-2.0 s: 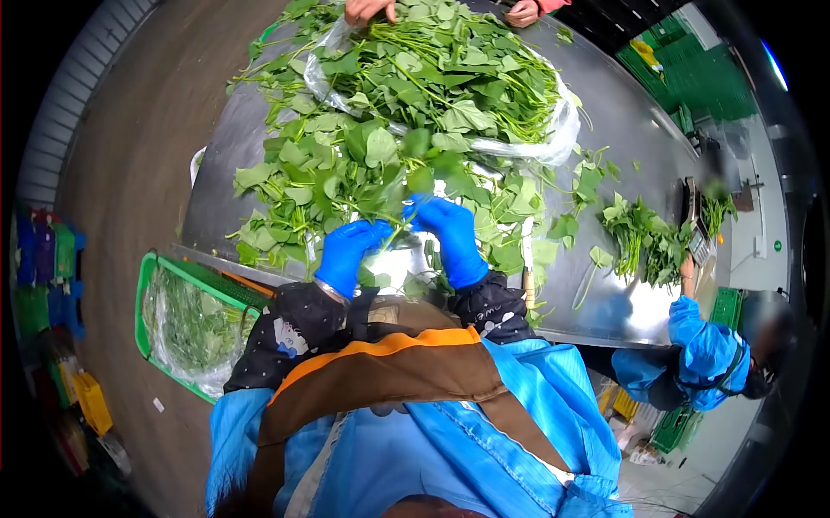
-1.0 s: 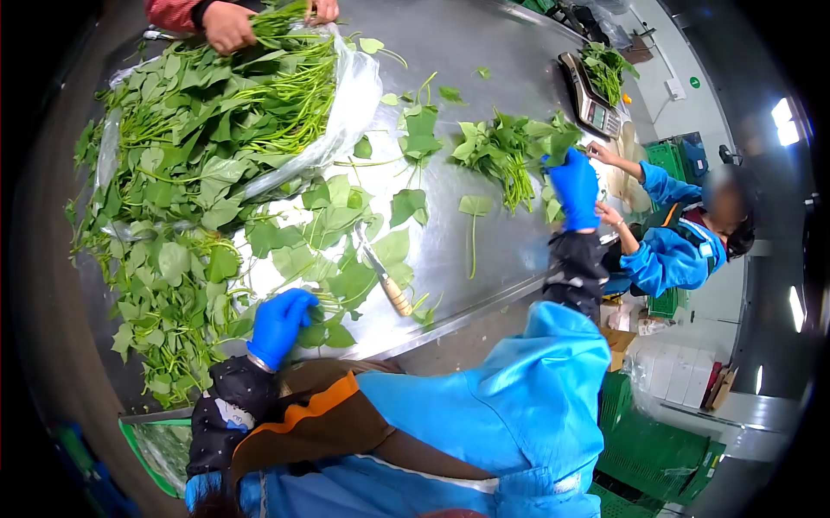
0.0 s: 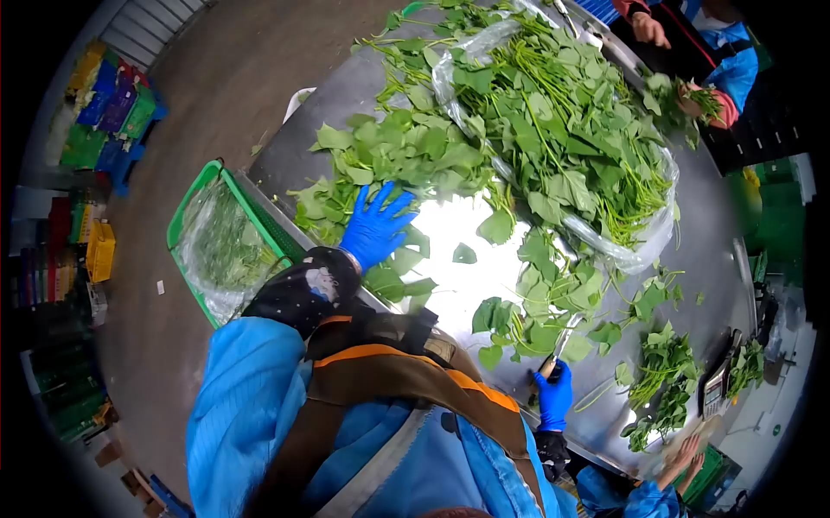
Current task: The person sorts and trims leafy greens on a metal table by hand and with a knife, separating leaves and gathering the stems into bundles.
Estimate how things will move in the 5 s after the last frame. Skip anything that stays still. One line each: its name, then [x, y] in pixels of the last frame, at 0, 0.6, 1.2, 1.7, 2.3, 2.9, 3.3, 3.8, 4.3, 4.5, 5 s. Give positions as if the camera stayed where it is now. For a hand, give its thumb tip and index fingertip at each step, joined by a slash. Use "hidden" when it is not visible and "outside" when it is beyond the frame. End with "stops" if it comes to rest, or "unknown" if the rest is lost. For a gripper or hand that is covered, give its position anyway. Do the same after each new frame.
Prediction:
leafy green sprig: hidden [357, 155] [312, 135] [341, 103] [447, 142] [591, 263] [638, 355] [670, 365] [674, 365] [664, 374] hidden
pile of loose leaves: [383, 168] [395, 195] [403, 175] [403, 175] [403, 175] [403, 175] [403, 175] [403, 175] [403, 175] [391, 197] [371, 178]
left hand: [402, 234]/[418, 212] [334, 178]/[341, 165] [286, 168]/[290, 161] [321, 148]/[312, 143] [383, 162]/[385, 155] [454, 269]/[441, 261] [462, 254]/[468, 243] [458, 274]/[463, 266] [453, 275]/[455, 267] [477, 292]/[481, 276] [429, 240]/[438, 215]
right hand: [538, 375]/[556, 365] [496, 335]/[512, 324] [446, 272]/[454, 256] [353, 157]/[356, 156] [398, 201]/[401, 196] [545, 257]/[526, 253] [636, 387]/[644, 379] [658, 382]/[665, 388] [656, 384]/[651, 391] [644, 397]/[650, 398] [522, 383]/[542, 375]

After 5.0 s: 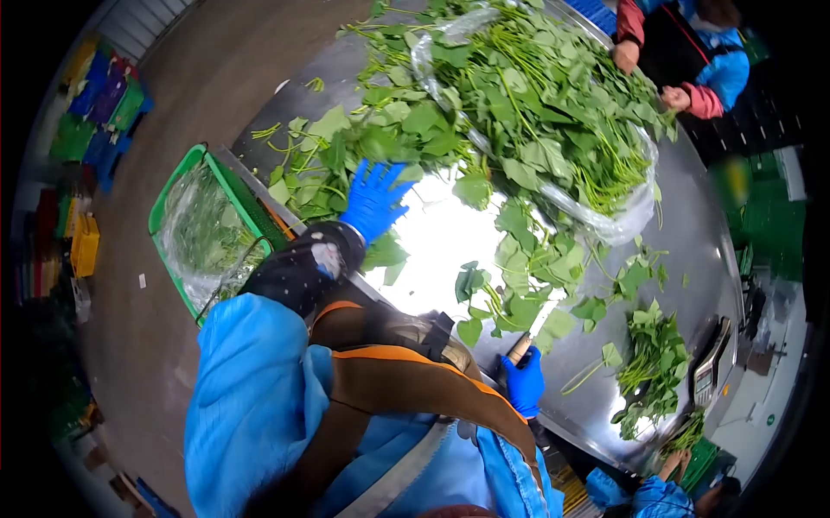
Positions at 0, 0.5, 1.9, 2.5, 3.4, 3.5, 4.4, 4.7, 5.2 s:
wooden-handled curved knife: [527, 339] [506, 346] [454, 302] stops
pile of loose leaves: [350, 155] [295, 94] hidden hidden hidden hidden hidden hidden hidden
clear plastic bag of greens: [538, 117] [538, 117] [538, 117] [543, 125] [547, 132] [546, 136] [543, 140] [543, 121] [543, 121]
large bunch of leafy greens: hidden hidden hidden hidden hidden hidden [594, 166] [594, 166] [587, 137]
left hand: [404, 206]/[414, 181] [306, 108]/[316, 91] [333, 106]/[340, 85] [340, 105]/[346, 85] stops
right hand: [504, 359]/[526, 351] [486, 353]/[492, 343] [640, 181]/[645, 152] [597, 222]/[609, 203] [590, 247]/[593, 243] [571, 277]/[572, 274] [569, 277]/[572, 260] [636, 212]/[648, 192] [617, 183]/[622, 165]

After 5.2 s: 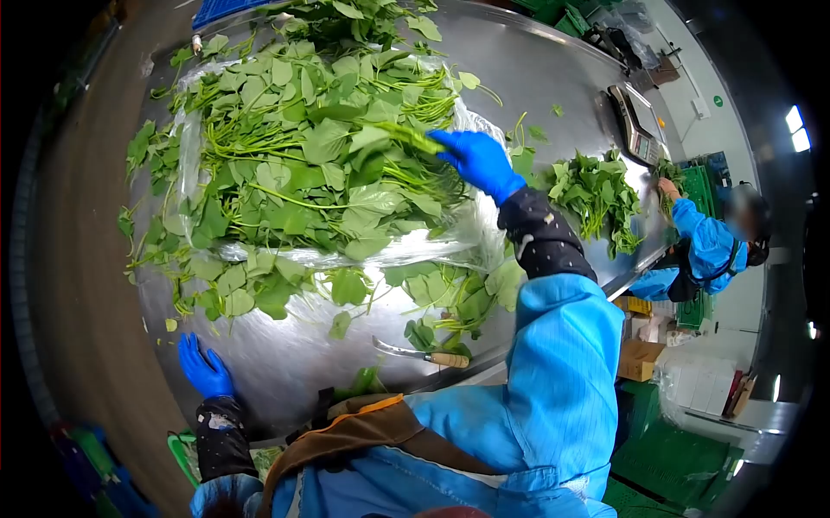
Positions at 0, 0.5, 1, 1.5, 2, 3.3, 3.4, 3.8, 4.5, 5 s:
large bunch of leafy greens: [376, 142] [389, 158] [390, 163] [533, 76] [469, 65] [242, 402] [239, 397] [228, 386] [241, 389] [297, 458]
right hand: [441, 157]/[431, 135] [449, 190]/[437, 165] [442, 203]/[443, 186] [510, 164]/[513, 144] [494, 154]/[495, 128] [305, 409]/[297, 400] [296, 413]/[288, 411] [278, 403]/[280, 414] [303, 441]/[295, 430] [359, 475]/[353, 470]

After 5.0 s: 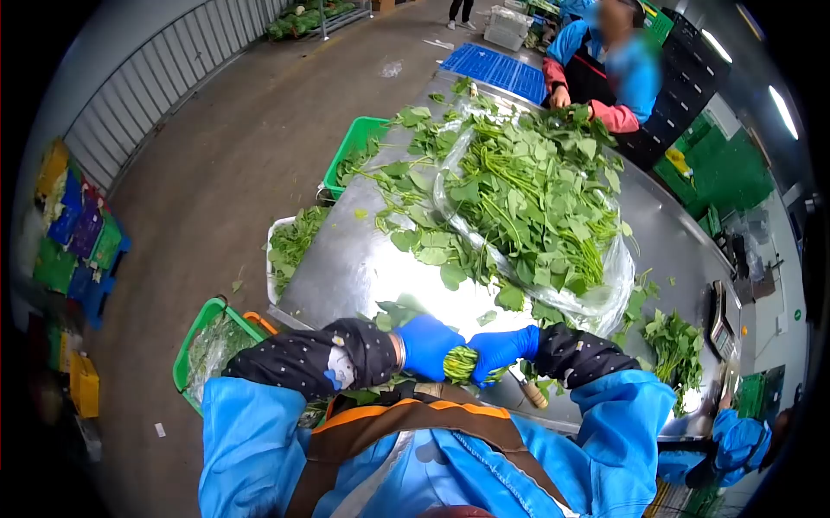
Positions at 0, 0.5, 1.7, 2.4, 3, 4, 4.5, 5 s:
wooden-handled curved knife: [525, 385] [525, 385] hidden [491, 346] [525, 348] [527, 359] stops
large bunch of leafy greens: [421, 352] [382, 240] [377, 284] [401, 293] [415, 277] stops
handful of leafy stems: hidden hidden hidden hidden hidden [434, 269] [326, 221] [352, 300]
left hand: [451, 371]/[467, 346] [398, 265]/[409, 250] [413, 309]/[418, 299] [415, 288]/[428, 269] [411, 337]/[433, 305] [420, 281]/[426, 282] [321, 239]/[329, 239] [365, 324]/[373, 311]
right hand: [478, 383]/[472, 381] [556, 302]/[566, 284] [445, 340]/[449, 335] [485, 348]/[489, 340] [528, 366]/[537, 354] [458, 305]/[446, 310] [433, 337]/[428, 331] [474, 309]/[477, 301]

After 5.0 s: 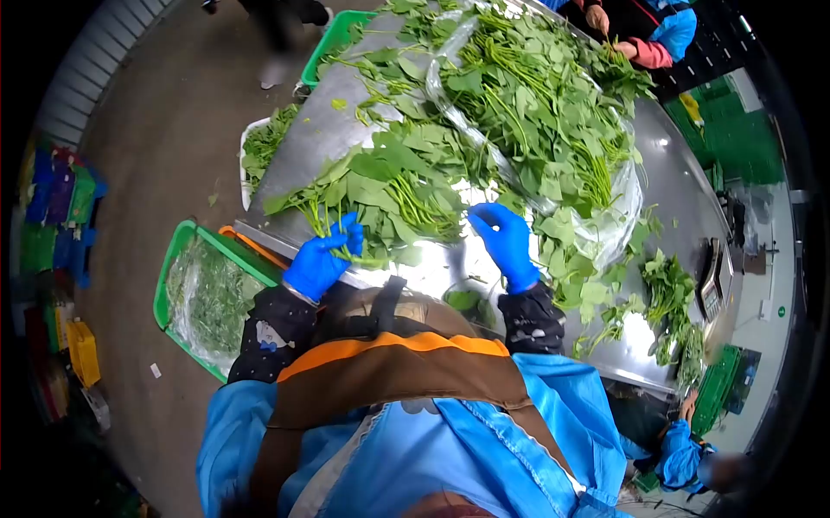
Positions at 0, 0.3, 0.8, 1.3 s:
handful of leafy stems: [324, 207] [320, 205] [353, 167] [352, 162]
left hand: [340, 236]/[350, 219] [343, 250]/[355, 239] [384, 183]/[393, 179] [382, 192]/[387, 206]
right hand: [473, 220]/[476, 211] [446, 213]/[453, 205] [419, 235]/[421, 224] [411, 226]/[399, 219]

